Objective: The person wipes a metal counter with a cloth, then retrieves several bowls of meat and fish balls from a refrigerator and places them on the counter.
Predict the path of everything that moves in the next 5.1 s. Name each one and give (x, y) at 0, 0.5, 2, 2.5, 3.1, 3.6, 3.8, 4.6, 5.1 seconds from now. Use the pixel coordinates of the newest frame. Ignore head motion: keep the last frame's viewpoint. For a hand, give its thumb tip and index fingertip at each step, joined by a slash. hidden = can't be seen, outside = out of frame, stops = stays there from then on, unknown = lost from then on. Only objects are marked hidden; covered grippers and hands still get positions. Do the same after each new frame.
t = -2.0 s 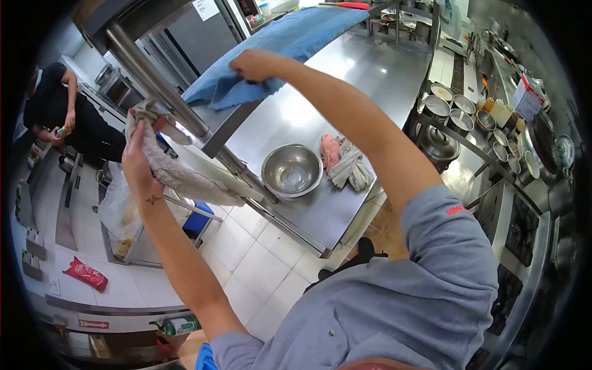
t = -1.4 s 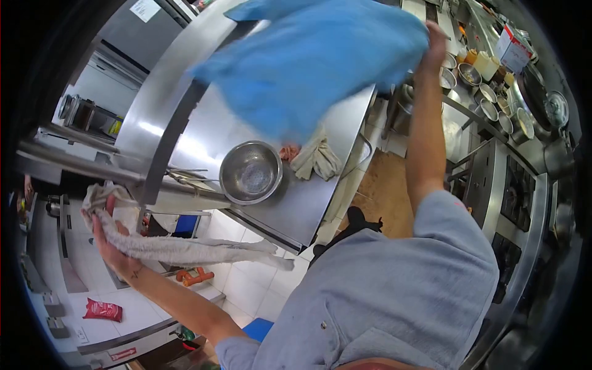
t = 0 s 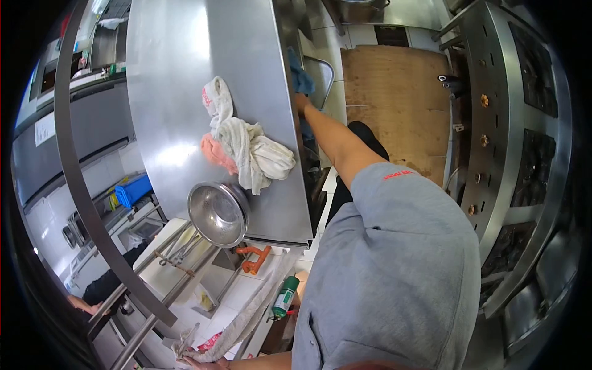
off-white towel with red print: (239, 324) (214, 337) (158, 322) (171, 345) (163, 314) (188, 332) (196, 336) (174, 309) (173, 316)
left hand: (184, 357)/(177, 346) (173, 360)/(165, 356) (186, 300)/(172, 315) (184, 339)/(178, 331) (173, 333)/(174, 339) (173, 349)/(162, 346) (172, 348)/(164, 343) (198, 330)/(196, 321) (247, 297)/(232, 294)
right hand: (290, 101)/(290, 101) (342, 164)/(342, 165) (132, 321)/(123, 309) (243, 340)/(238, 341) (160, 325)/(153, 320) (158, 332)/(150, 332) (169, 349)/(157, 341) (101, 290)/(104, 293) (119, 297)/(115, 286)

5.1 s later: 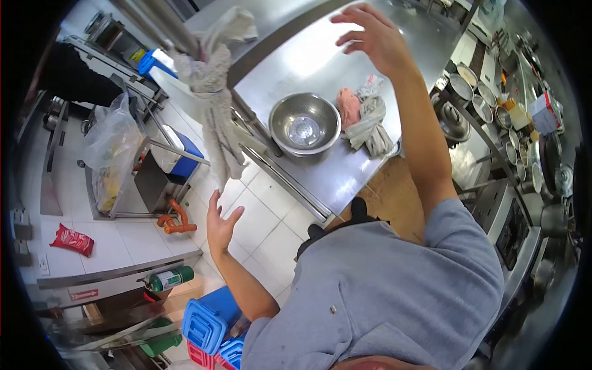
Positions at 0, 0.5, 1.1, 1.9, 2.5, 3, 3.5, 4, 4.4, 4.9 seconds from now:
off-white towel with red print: (215, 97) (217, 78) (290, 85) stops
large white ribbed towel: (370, 128) (370, 128) (370, 128) (376, 117) (372, 55) (387, 92) (425, 151) (451, 143) (420, 41) outside
left hand: (237, 205)/(218, 190) (240, 72)/(182, 65) (205, 121)/(174, 131) (364, 139)/(356, 131) (345, 64)/(338, 53) (280, 107)/(266, 89) (271, 143)/(273, 144) (302, 217)/(296, 205) (203, 89)/(190, 94) outside
right hand: (359, 15)/(347, 12) (416, 117)/(413, 120) (412, 127)/(411, 127) (388, 97)/(383, 86) (409, 32)/(402, 27) (480, 71)/(485, 60) (507, 113)/(511, 109) (514, 91)/(520, 68) (478, 8)/(475, 3) outside

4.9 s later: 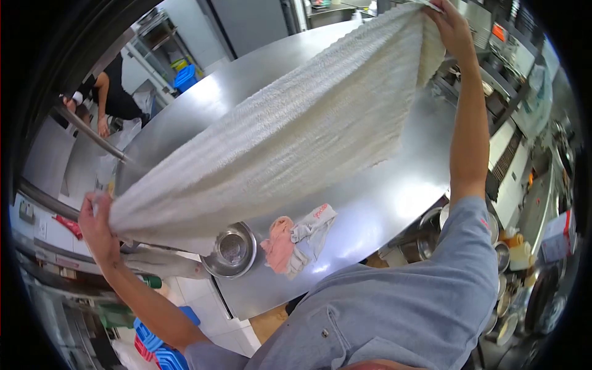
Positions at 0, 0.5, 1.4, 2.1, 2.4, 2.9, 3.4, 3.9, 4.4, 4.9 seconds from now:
large white ribbed towel: (287, 143) (251, 131) (258, 124) (238, 111) (222, 128) (253, 109) (278, 96) (161, 168) (165, 147) (170, 125)
pink cloth: (278, 244) (278, 244) (278, 244) (278, 244) (278, 244) (278, 244) (278, 244) (278, 244) (278, 240) (220, 317)
left hand: (99, 191)/(102, 195) (122, 138)/(118, 146) (123, 133)/(122, 138) (111, 211)/(110, 201) (129, 246)/(128, 222) (123, 230)/(121, 212) (138, 168)/(129, 162) (132, 172)/(119, 159) (188, 348)/(180, 340) (182, 349)/(181, 344)
right hand: (432, 9)/(432, 5) (340, 21)/(343, 19) (343, 18)/(344, 18) (428, 75)/(404, 53) (426, 81)/(407, 56) (431, 83)/(412, 56) (420, 73)/(416, 60) (374, 119)/(372, 109) (279, 237)/(271, 230) (201, 318)/(196, 308)

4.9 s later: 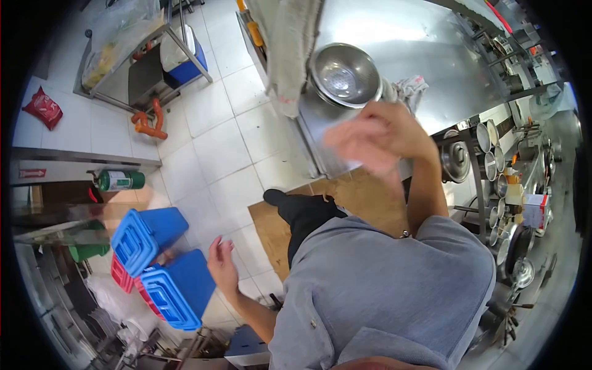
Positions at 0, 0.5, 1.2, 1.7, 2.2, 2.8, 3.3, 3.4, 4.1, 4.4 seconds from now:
pink cloth: (365, 148) (176, 137) (176, 29) outside outside outside (418, 17) (431, 24) (489, 83) (490, 102)
left hand: (227, 246)/(222, 238) (160, 144)/(162, 139) (171, 15)/(175, 14) outside outside outside (430, 1)/(434, 0) (436, 5)/(440, 4) (441, 9)/(444, 10) (440, 9)/(443, 10)
right hand: (370, 136)/(364, 119) (161, 129)/(167, 118) (171, 23)/(180, 22) outside outside outside (424, 11)/(433, 18) (438, 21)/(448, 27) (488, 75)/(492, 81) (495, 97)/(498, 103)

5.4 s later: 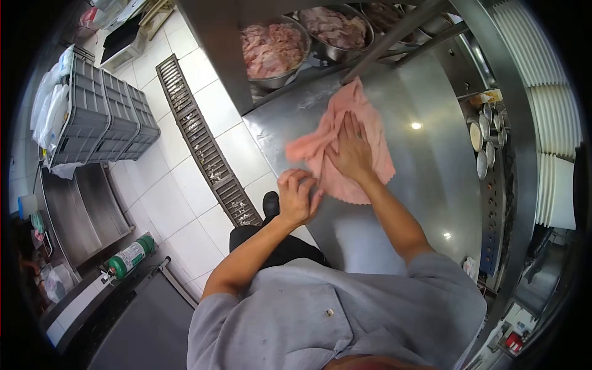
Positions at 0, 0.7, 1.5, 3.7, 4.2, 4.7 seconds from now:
pink cloth: (344, 143) (294, 148) (351, 264) (433, 195) (435, 218) (424, 92)
left hand: (320, 190)/(315, 177) (251, 232)/(244, 221) (261, 269)/(259, 260) (321, 185)/(327, 177) (318, 175)/(314, 158) (323, 171)/(310, 150)
right hand: (325, 139)/(335, 120) (272, 157)/(275, 138) (337, 267)/(351, 254) (439, 197)/(443, 185) (447, 203)/(450, 204) (425, 80)/(429, 76)

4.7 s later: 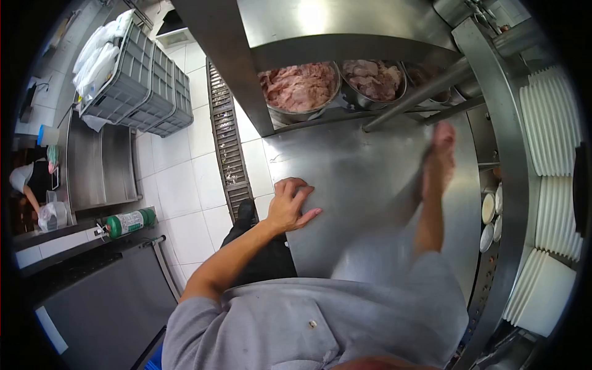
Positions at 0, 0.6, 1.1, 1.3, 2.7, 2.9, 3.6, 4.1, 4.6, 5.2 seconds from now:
pink cloth: (440, 157) (323, 166) (319, 296) (342, 333) outside outside hidden hidden hidden hidden
gray refrigerator door: hidden hidden hidden hidden hidden hidden (130, 360) (130, 360) (90, 348) (98, 355)
left hand: (319, 210)/(312, 188) (318, 210)/(310, 189) (291, 257)/(289, 244) (320, 312)/(323, 302) (254, 337)/(248, 333) (242, 340)/(239, 337) outside outside (209, 369)/(212, 367) outside/(124, 369)
right hand: (444, 145)/(450, 141) (299, 159)/(297, 140) (306, 289)/(315, 277) (338, 331)/(351, 325) outside outside (223, 356)/(223, 355) (155, 369)/(148, 366) (95, 349)/(90, 345) (109, 360)/(108, 358)

